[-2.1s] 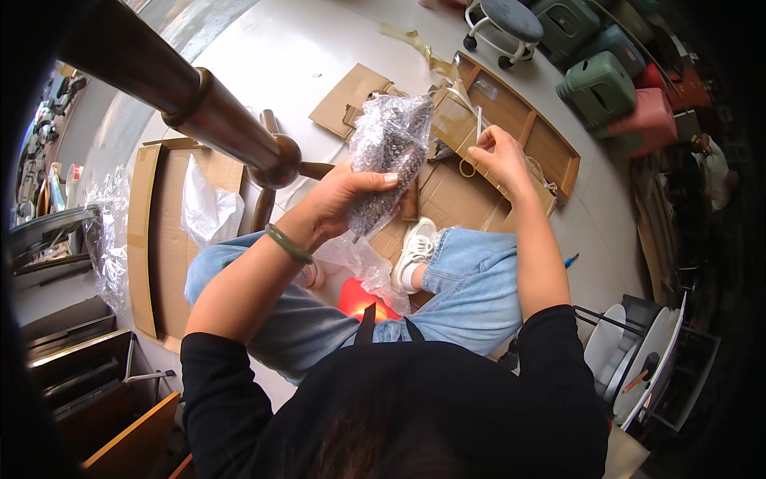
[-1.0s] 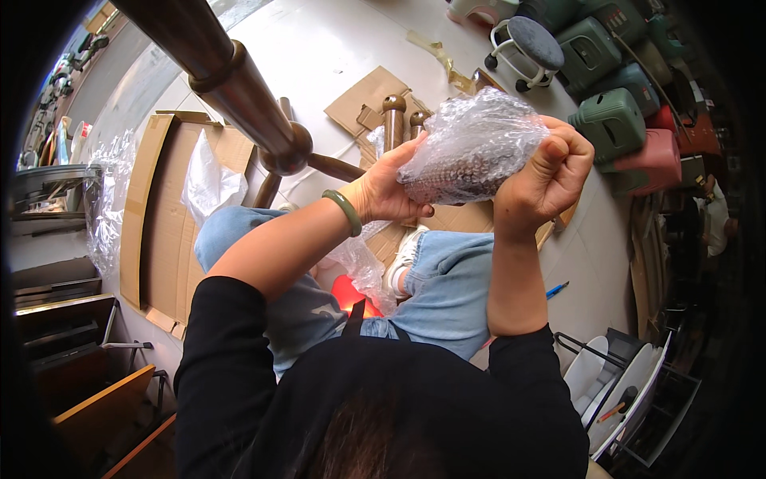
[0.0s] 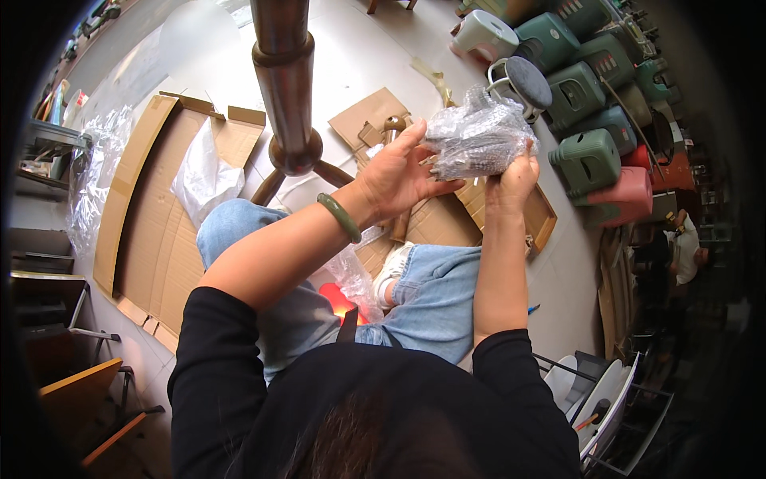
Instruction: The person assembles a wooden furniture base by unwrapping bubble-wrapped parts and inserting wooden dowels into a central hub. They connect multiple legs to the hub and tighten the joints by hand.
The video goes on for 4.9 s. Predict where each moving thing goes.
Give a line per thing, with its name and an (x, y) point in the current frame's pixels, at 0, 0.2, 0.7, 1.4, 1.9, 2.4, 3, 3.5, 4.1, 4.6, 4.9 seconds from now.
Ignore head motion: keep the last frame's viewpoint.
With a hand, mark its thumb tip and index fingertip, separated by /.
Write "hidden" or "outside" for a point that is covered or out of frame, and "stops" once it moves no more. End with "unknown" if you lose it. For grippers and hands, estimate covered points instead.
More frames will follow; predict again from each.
bubble wrap bag: (479, 138) (465, 125) (474, 131) (415, 176) (405, 177) (405, 182) (459, 170) (447, 184) (439, 202) (437, 198) (420, 156)
left hand: (423, 115)/(453, 125) (438, 116)/(454, 116) (490, 183)/(472, 126) (422, 135)/(430, 144) (408, 132)/(421, 142) (399, 128)/(411, 136) (439, 199)/(437, 159) (420, 149)/(423, 137) (457, 153)/(456, 157) (447, 133)/(457, 146) (400, 71)/(419, 79)
right hand: (530, 137)/(511, 125) (520, 132)/(500, 118) (501, 161)/(489, 140) (431, 186)/(422, 177) (456, 172)/(449, 171) (430, 188)/(410, 163) (470, 176)/(454, 152) (459, 181)/(447, 155) (448, 183)/(428, 173) (435, 188)/(416, 173) (420, 223)/(398, 205)

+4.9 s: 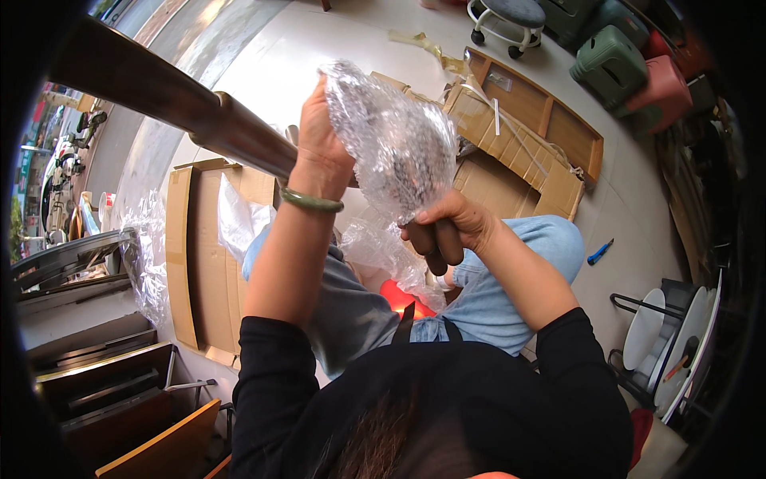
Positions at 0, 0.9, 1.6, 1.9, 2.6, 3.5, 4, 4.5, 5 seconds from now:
bubble wrap bag: (393, 144) (399, 272) hidden hidden hidden hidden hidden hidden hidden
short wooden peg with screw tip: (450, 242) (465, 192) (408, 213) (412, 125) (427, 38) hidden hidden hidden hidden
short wooden peg with screw tip: (421, 237) (451, 154) (354, 146) (375, 161) (349, 85) hidden hidden hidden hidden
short wooden peg with screw tip: (436, 259) (440, 214) (375, 167) (389, 163) (380, 65) hidden hidden hidden hidden
left hand: (332, 69)/(351, 69) (446, 158)/(464, 161) (359, 163)/(366, 156) (373, 170)/(377, 167) (436, 49)/(425, 69) unknown
right hand: (421, 211)/(399, 199) (453, 157)/(442, 136) (389, 172)/(379, 187) (397, 109)/(395, 122) (377, 30)/(376, 50) unknown

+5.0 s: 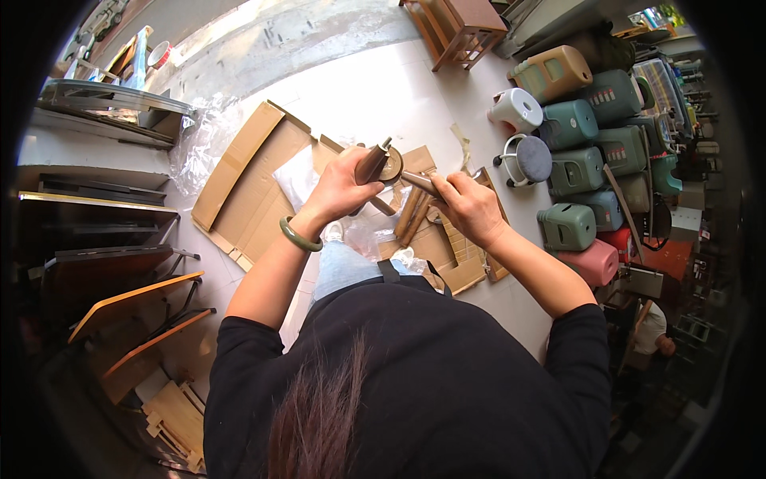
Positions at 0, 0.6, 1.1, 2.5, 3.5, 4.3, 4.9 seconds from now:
right hand: (434, 202)/(436, 175) (426, 198)/(433, 177) (433, 198)/(432, 179) (431, 187)/(435, 174) (431, 193)/(435, 178) (442, 169)/(431, 191) (437, 183)/(437, 172)

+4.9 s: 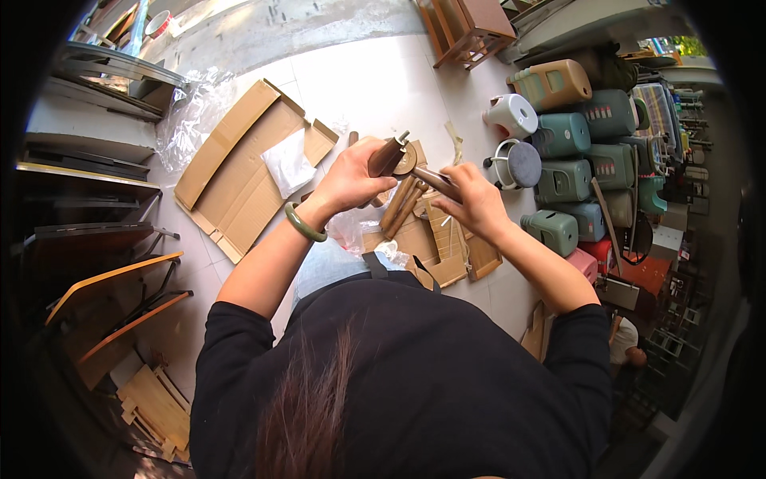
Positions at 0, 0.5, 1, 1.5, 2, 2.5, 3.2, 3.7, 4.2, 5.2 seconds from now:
right hand: (444, 182)/(444, 171) (441, 195)/(449, 176) (454, 208)/(455, 189) (452, 192)/(452, 184) (457, 187)/(457, 181) (456, 192)/(457, 181) (432, 192)/(437, 173) (440, 195)/(442, 171) (439, 197)/(443, 176) (443, 191)/(444, 181)

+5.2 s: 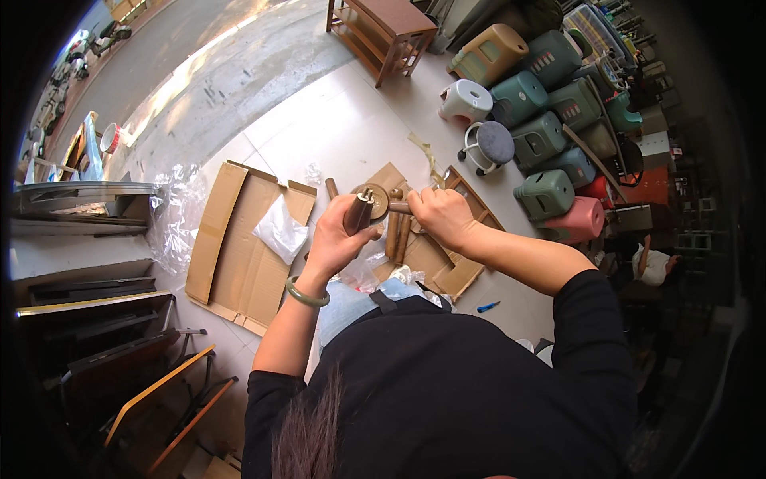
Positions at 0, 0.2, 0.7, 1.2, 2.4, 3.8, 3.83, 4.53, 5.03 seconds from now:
short wooden peg with screw tip: (409, 208) (416, 210) (419, 208) (419, 209) (417, 207) (433, 209) stops
short wooden peg with screw tip: (356, 213) (355, 213) (358, 212) (358, 212) (333, 219) (329, 249) (329, 250) (325, 252) (331, 248)
short wooden peg with screw tip: (365, 216) (364, 216) (368, 214) (368, 214) (349, 224) (385, 228) (397, 222) (446, 240) (365, 157)
left hand: (375, 232)/(365, 204) (373, 231)/(365, 203) (373, 230)/(367, 202) (373, 230)/(367, 202) (363, 226)/(355, 205) (341, 230)/(344, 230) (338, 232)/(342, 235) (328, 241)/(332, 243) (326, 236)/(341, 238)
right hand: (424, 211)/(421, 202) (415, 228)/(417, 221) (422, 230)/(425, 223) (423, 236)/(427, 224) (426, 206)/(426, 201) (379, 253)/(380, 237) (388, 245)/(390, 229) (431, 261)/(437, 252) (361, 184)/(373, 171)

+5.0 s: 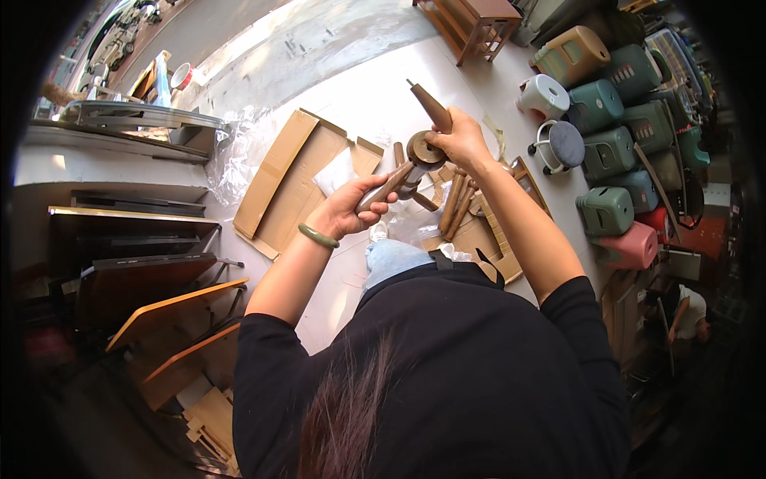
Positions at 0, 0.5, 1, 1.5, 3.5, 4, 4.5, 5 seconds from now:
left hand: (382, 175)/(396, 182) (397, 178)/(403, 184) (395, 176)/(397, 177) (373, 165)/(391, 179) (373, 172)/(391, 176) (385, 184)/(383, 174) (384, 191)/(388, 171) (384, 178)/(387, 184)

